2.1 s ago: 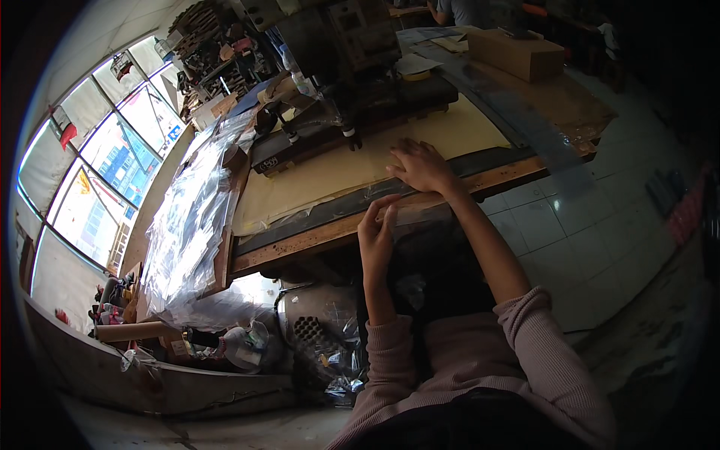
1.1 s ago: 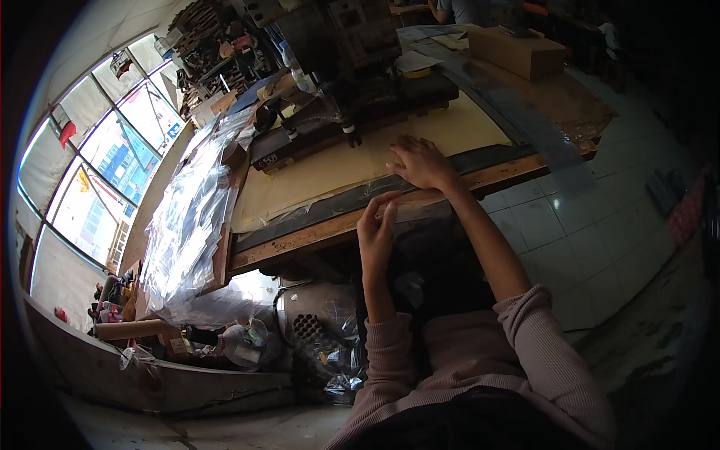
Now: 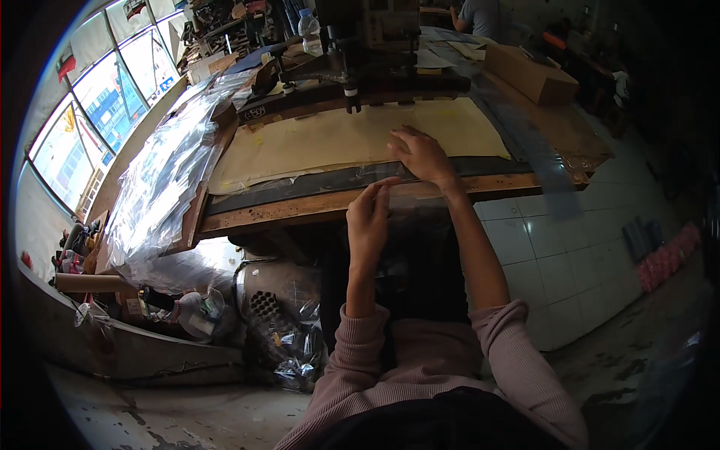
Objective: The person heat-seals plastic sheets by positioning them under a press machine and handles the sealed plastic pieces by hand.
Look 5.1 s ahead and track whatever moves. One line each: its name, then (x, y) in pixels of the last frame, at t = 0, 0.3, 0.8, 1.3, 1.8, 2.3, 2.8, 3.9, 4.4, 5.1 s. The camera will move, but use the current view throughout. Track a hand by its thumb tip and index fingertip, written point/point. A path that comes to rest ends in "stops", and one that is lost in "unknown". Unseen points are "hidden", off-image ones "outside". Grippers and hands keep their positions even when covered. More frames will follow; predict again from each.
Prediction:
long clear plastic strip: (405, 189) (432, 210) (417, 220) (408, 204) (410, 205) (406, 212) (406, 205) (410, 201) (409, 198) (404, 195)
left hand: (384, 186)/(396, 180) (411, 211)/(423, 203) (404, 255)/(405, 244) (392, 250)/(389, 240) (393, 250)/(392, 239) (394, 242)/(397, 236) (397, 251)/(397, 245) (414, 240)/(411, 231) (404, 243)/(407, 231) (406, 241)/(410, 226)
right hand: (388, 145)/(393, 133) (392, 149)/(396, 135) (402, 127)/(403, 122) (399, 82)/(412, 98) (405, 75)/(414, 102) (400, 95)/(426, 135) (397, 75)/(417, 91) (394, 172)/(417, 141) (391, 174)/(414, 142) (394, 165)/(410, 138)

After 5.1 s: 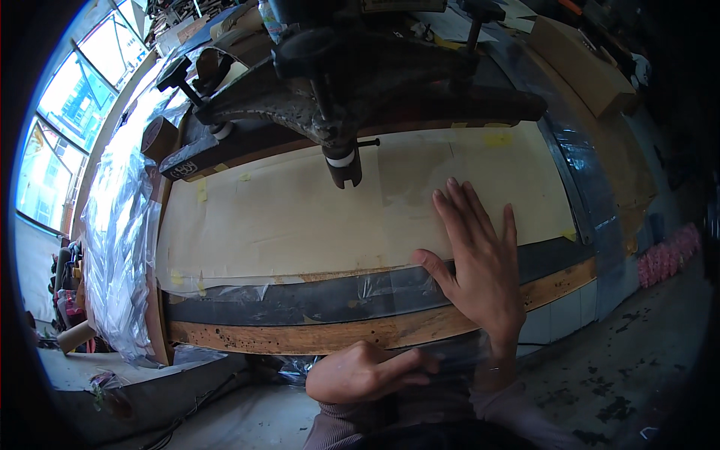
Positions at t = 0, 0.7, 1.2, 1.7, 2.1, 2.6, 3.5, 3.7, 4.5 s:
left hand: (425, 383)/(432, 365) (423, 379)/(429, 363) (425, 380)/(431, 363) (425, 379)/(430, 364) (424, 380)/(428, 365) (423, 380)/(425, 366) (424, 380)/(430, 362) (420, 384)/(428, 365) (413, 378)/(415, 364)

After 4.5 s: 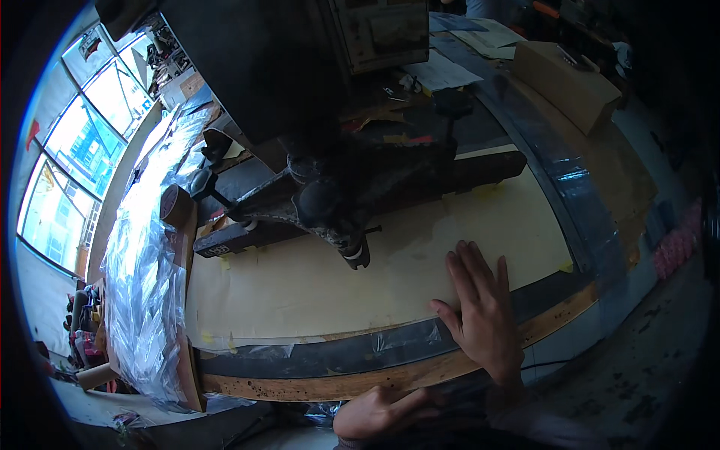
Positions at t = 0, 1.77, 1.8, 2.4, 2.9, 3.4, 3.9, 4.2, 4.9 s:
long clear plastic strip: (433, 358) (439, 353) (438, 354) (449, 362) (457, 377) (454, 394) (448, 397) (442, 419) (461, 435)
left hand: (429, 413)/(430, 401) (439, 405)/(439, 392) (440, 404)/(440, 391) (446, 405)/(451, 383) (429, 426)/(441, 417) (435, 444)/(444, 437) (422, 422)/(411, 419) (420, 413)/(392, 391) outside
right hand: (432, 306)/(457, 258) (435, 298)/(457, 255) (434, 297)/(457, 254) (435, 295)/(455, 254) (447, 290)/(463, 255) (464, 259)/(473, 244) (540, 255)/(526, 266) (542, 319)/(528, 321) (465, 402)/(454, 399)

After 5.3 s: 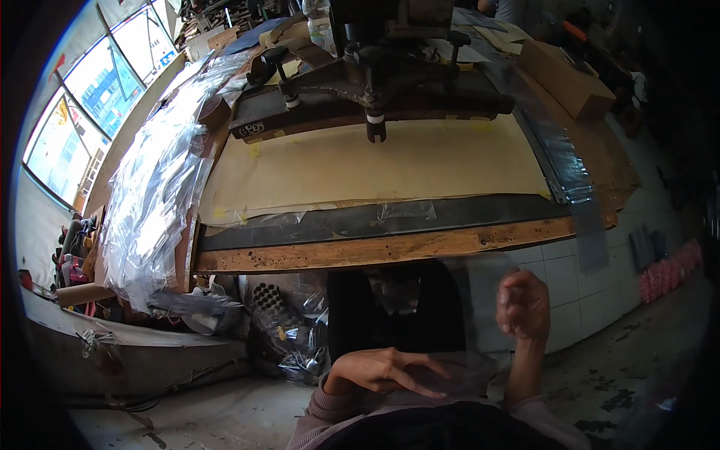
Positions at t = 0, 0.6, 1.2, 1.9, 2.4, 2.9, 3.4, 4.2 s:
long clear plastic strip: (467, 343) (445, 270) (445, 269) (446, 262) (448, 248) (446, 250) (445, 248) (437, 300)
left hand: (401, 399)/(432, 397) (434, 356)/(455, 318) (442, 351)/(463, 323) (440, 336)/(460, 305) (444, 287)/(452, 243) (435, 285)/(446, 244) (429, 280)/(442, 241) (434, 335)/(412, 288)
right hand: (500, 310)/(493, 278) (443, 193)/(455, 155) (424, 164)/(426, 137) (420, 155)/(418, 138) (421, 152)/(421, 141) (424, 151)/(446, 128) (423, 144)/(456, 130) (456, 221)/(465, 217)

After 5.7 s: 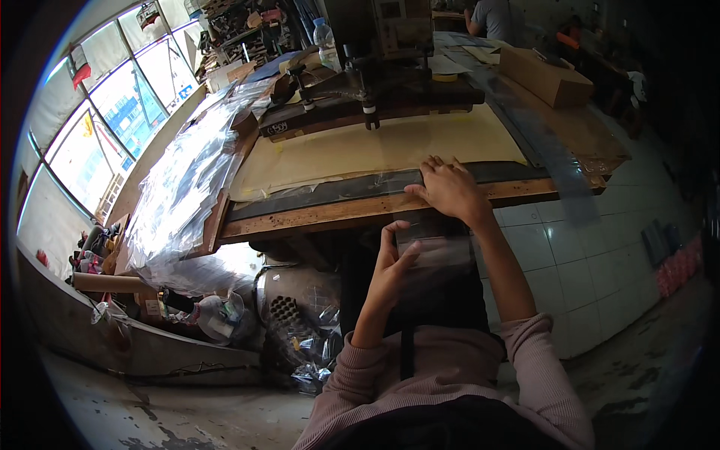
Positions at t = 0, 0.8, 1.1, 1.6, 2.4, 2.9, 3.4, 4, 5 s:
long clear plastic strip: (422, 231) (427, 221) (429, 222) (430, 222) (419, 210) stops
left hand: (416, 243)/(407, 228) (417, 229)/(408, 203) (417, 227)/(414, 205) (417, 224)/(416, 207) (415, 229)/(418, 208) (413, 222)/(411, 213) stops
right hand: (408, 187)/(425, 163) (400, 175)/(424, 153) (400, 174)/(425, 150) (401, 172)/(424, 151) (405, 170)/(427, 145) stops

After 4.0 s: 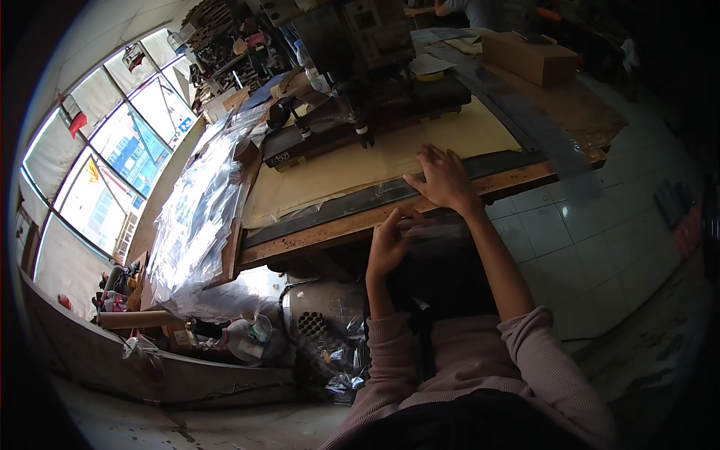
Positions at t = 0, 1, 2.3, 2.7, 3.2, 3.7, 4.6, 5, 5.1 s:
long clear plastic strip: (425, 216) (426, 216) (429, 217) (431, 218) (446, 241) stops
left hand: (421, 227)/(415, 219) (423, 229)/(417, 219) (426, 229)/(420, 205) (423, 230)/(427, 215) (435, 254)/(446, 234) (433, 269)/(456, 246) (435, 274)/(460, 247) stops
right hand: (407, 176)/(422, 155) (408, 175)/(421, 153) (407, 176)/(419, 155) (408, 177)/(419, 154) (416, 161)/(421, 152) (415, 146)/(411, 137) (418, 151)/(418, 143) (428, 149)/(413, 145) (429, 154)/(407, 150)

